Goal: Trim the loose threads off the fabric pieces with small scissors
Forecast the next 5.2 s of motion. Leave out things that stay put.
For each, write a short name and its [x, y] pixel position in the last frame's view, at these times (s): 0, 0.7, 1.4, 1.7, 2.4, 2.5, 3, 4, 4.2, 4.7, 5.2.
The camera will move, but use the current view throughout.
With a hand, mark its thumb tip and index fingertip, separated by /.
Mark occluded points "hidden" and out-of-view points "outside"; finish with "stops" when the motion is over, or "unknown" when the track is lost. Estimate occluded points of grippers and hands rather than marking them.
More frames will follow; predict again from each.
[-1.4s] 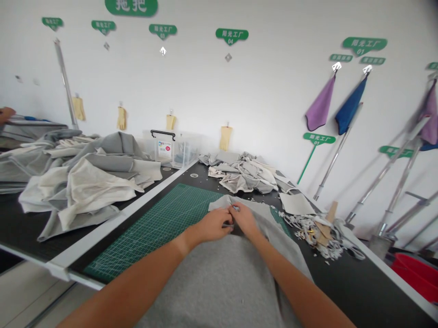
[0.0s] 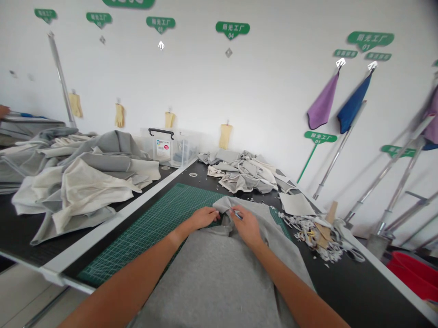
gray fabric piece: [226, 273] [230, 242] [243, 231] [247, 236] [245, 242] [239, 237] [239, 225] [247, 210] [246, 210] [241, 214] [236, 216]
small blue thread snips: [237, 214] [240, 216] [239, 215] [241, 219] [241, 224] [240, 223] [238, 218] [237, 209] [237, 208] [238, 204] [228, 192]
left hand: [219, 211]/[220, 219] [215, 211]/[215, 216] [215, 209]/[208, 216] [217, 209]/[208, 218] [218, 211]/[212, 218] [217, 213]/[211, 219] [220, 202]/[217, 210] [222, 189]/[229, 197] [222, 191]/[229, 196] [220, 188]/[221, 190] [221, 193]/[223, 194]
right hand: [232, 211]/[231, 210] [232, 211]/[233, 219] [232, 213]/[231, 216] [235, 218]/[233, 218] [239, 223]/[235, 221] [238, 222]/[234, 221] [231, 216]/[231, 220] [229, 206]/[229, 213] [229, 205]/[230, 212] [231, 202]/[231, 210] [224, 189]/[222, 191]

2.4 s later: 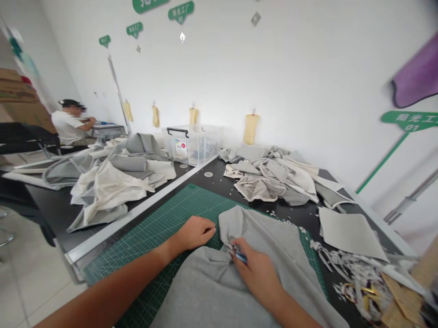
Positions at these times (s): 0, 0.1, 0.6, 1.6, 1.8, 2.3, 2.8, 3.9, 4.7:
gray fabric piece: [240, 284] [234, 274] [236, 257] [252, 238] [250, 238] [241, 242] [237, 242] stops
small blue thread snips: [240, 256] [239, 254] [237, 247] [238, 234] [238, 232] [240, 226] [233, 206] [239, 209] [235, 208]
left hand: [215, 230]/[207, 237] [214, 231]/[206, 238] [220, 218]/[217, 226] [226, 201]/[234, 213] [225, 204]/[233, 212] [222, 200]/[224, 202] [225, 206]/[227, 207] [223, 202]/[224, 208] [224, 203]/[227, 207]
right hand: [237, 255]/[233, 249] [235, 252]/[231, 249] [228, 242]/[229, 245] [228, 227]/[228, 236] [228, 226]/[229, 235] [231, 223]/[231, 232] [227, 202]/[227, 203] [231, 205]/[232, 208] [229, 205]/[229, 205]

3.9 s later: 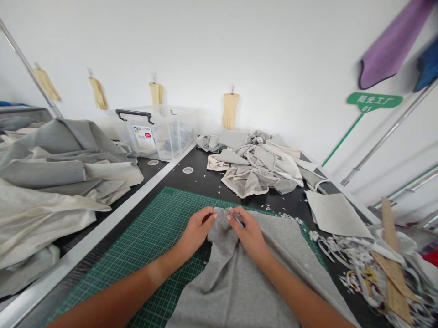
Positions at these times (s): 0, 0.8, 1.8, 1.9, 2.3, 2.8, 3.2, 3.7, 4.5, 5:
gray fabric piece: [246, 278] [249, 275] [249, 278] [249, 278] [249, 278] [248, 277] [248, 276] [250, 271] [239, 272] [239, 273]
small blue thread snips: [239, 220] [235, 220] [232, 221] [232, 221] [232, 222] [232, 221] [233, 221] [237, 217] [277, 214] [289, 233]
left hand: [218, 214]/[219, 221] [220, 215]/[224, 220] [221, 217]/[221, 227] [221, 218]/[221, 227] [221, 217]/[219, 228] [221, 218]/[218, 228] [221, 218]/[218, 228] [221, 216]/[221, 225] [185, 200]/[185, 204] [232, 207]/[233, 205]
right hand: [229, 216]/[230, 218] [227, 218]/[225, 216] [226, 219]/[228, 226] [227, 219]/[228, 226] [227, 220]/[228, 226] [227, 219]/[228, 227] [227, 219]/[229, 228] [231, 213]/[234, 225] [271, 212]/[273, 221] [283, 230]/[284, 230]

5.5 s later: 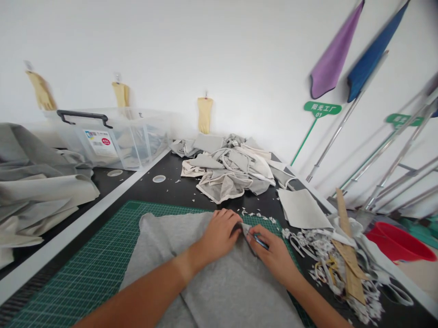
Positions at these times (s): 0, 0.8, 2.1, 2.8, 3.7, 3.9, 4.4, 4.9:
gray fabric piece: [212, 278] [210, 260] [214, 265] [216, 274] stops
small blue thread snips: [259, 241] [259, 233] [261, 231] [258, 231] [253, 230] stops
right hand: [250, 237]/[250, 239] [249, 228]/[249, 235] [251, 226]/[249, 230] [250, 227]/[250, 235] stops

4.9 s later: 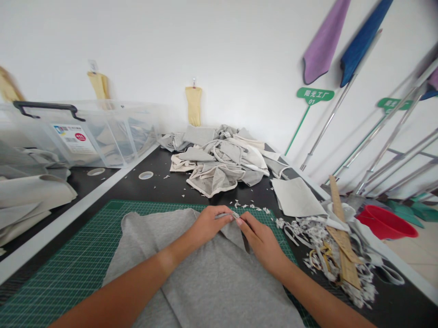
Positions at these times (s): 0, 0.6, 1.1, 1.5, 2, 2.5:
left hand: [233, 217]/[237, 220] [233, 217]/[236, 220] [234, 217]/[236, 221] [234, 217]/[237, 219] [233, 215]/[237, 218] [224, 204]/[227, 207]

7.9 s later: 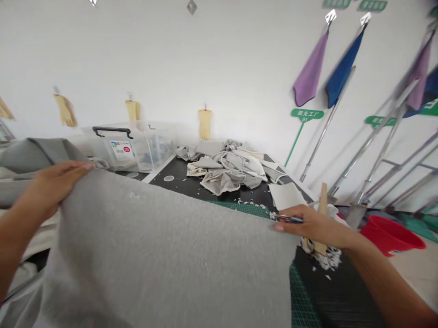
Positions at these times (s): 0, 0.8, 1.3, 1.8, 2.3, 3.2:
gray fabric piece: [174, 260] [166, 256] [170, 247] stops
small blue thread snips: [290, 220] [263, 212] [264, 213] [262, 212] stops
right hand: [279, 227]/[284, 231] [256, 210]/[255, 214] [257, 210]/[257, 214] [258, 211]/[256, 215] stops

